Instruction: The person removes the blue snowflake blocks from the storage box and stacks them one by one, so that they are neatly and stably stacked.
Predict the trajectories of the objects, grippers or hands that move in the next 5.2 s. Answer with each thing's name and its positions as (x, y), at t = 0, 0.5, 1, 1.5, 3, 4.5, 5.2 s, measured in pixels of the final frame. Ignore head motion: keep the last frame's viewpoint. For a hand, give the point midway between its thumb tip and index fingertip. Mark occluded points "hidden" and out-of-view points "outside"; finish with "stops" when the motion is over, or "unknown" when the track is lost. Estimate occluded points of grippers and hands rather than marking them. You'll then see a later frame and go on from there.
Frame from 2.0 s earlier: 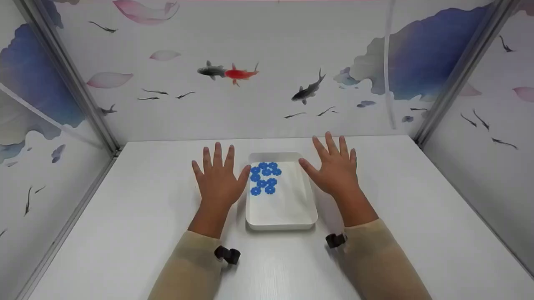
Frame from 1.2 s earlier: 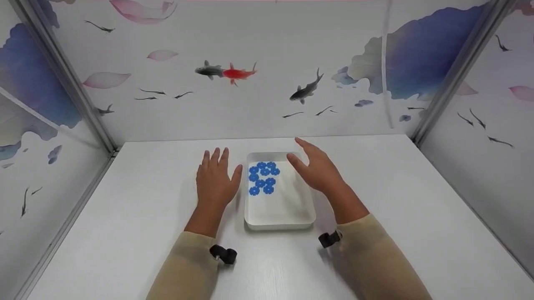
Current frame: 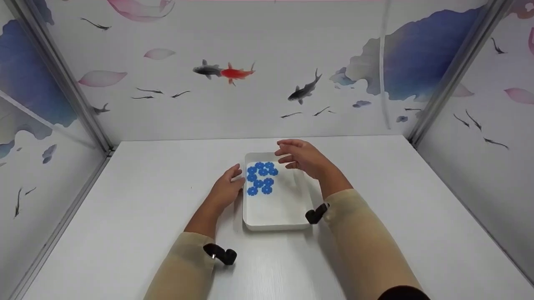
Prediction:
blue snowflake block: (274, 172) (274, 172) (274, 172) (274, 172) (270, 169) (319, 161) (327, 173)
right hand: (281, 148) (275, 153) (277, 162) (278, 169) (273, 164) (325, 159) (334, 171)

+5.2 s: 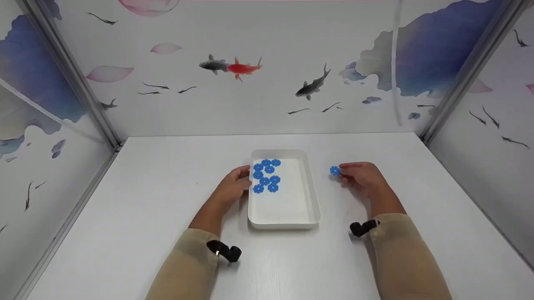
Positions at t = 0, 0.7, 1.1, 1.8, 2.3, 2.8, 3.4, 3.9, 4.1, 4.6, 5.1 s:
right hand: (342, 169) (341, 172) (343, 170) (327, 163) (306, 161) (285, 151) (275, 170) (279, 176) (280, 178) (279, 178) (279, 174)

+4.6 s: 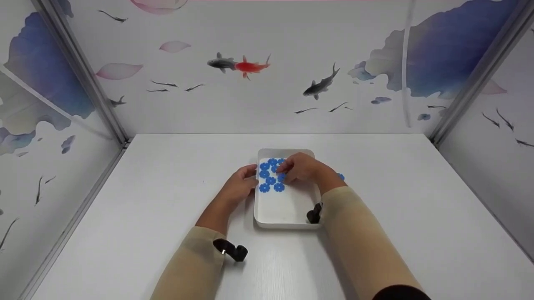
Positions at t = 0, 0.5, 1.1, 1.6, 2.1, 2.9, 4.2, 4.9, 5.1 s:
blue snowflake block: (281, 178) (283, 173) (285, 153) (307, 153) (335, 161) (340, 175) stops
right hand: (285, 178) (285, 174) (292, 151) (314, 151) (341, 159) (348, 172) (349, 174) (346, 165) (338, 162)

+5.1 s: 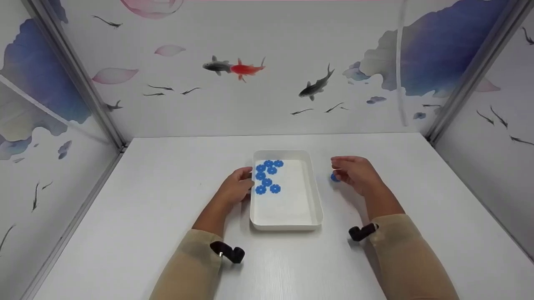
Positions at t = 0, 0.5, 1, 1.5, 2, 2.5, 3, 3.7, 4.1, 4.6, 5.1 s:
blue snowflake block: (275, 189) (275, 189) (275, 189) (275, 189) (275, 189) (275, 189) (275, 189) (274, 181) (280, 165) (306, 163) (333, 167)
right hand: (335, 162) (309, 161) (284, 159) (274, 166) (276, 178) (278, 186) (279, 188) (278, 180) (283, 163) (310, 160) (338, 164)

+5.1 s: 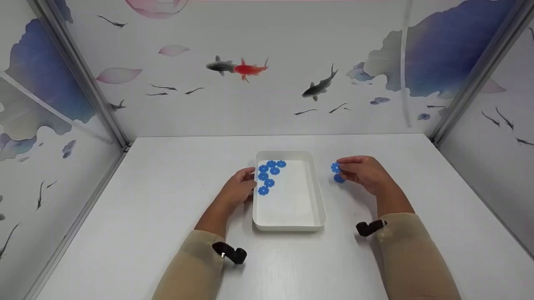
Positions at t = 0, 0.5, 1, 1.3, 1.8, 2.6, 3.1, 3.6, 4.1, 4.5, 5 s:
blue snowflake block: (336, 167) (340, 174) stops
right hand: (341, 165) (347, 172) (347, 175) (348, 175) (348, 176) (335, 165) (318, 164) (303, 156) (288, 144) (282, 146) (286, 156)

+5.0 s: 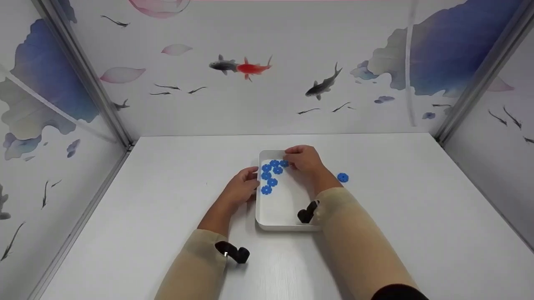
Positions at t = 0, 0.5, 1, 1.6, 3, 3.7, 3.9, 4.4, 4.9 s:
blue snowflake block: (284, 163) (284, 163) (284, 163) (286, 164) (300, 147) (334, 159) (339, 166) (345, 174) (343, 176)
right hand: (289, 156) (290, 161) (290, 163) (290, 164) (306, 145) (341, 158) (346, 163) (351, 170) (351, 174)

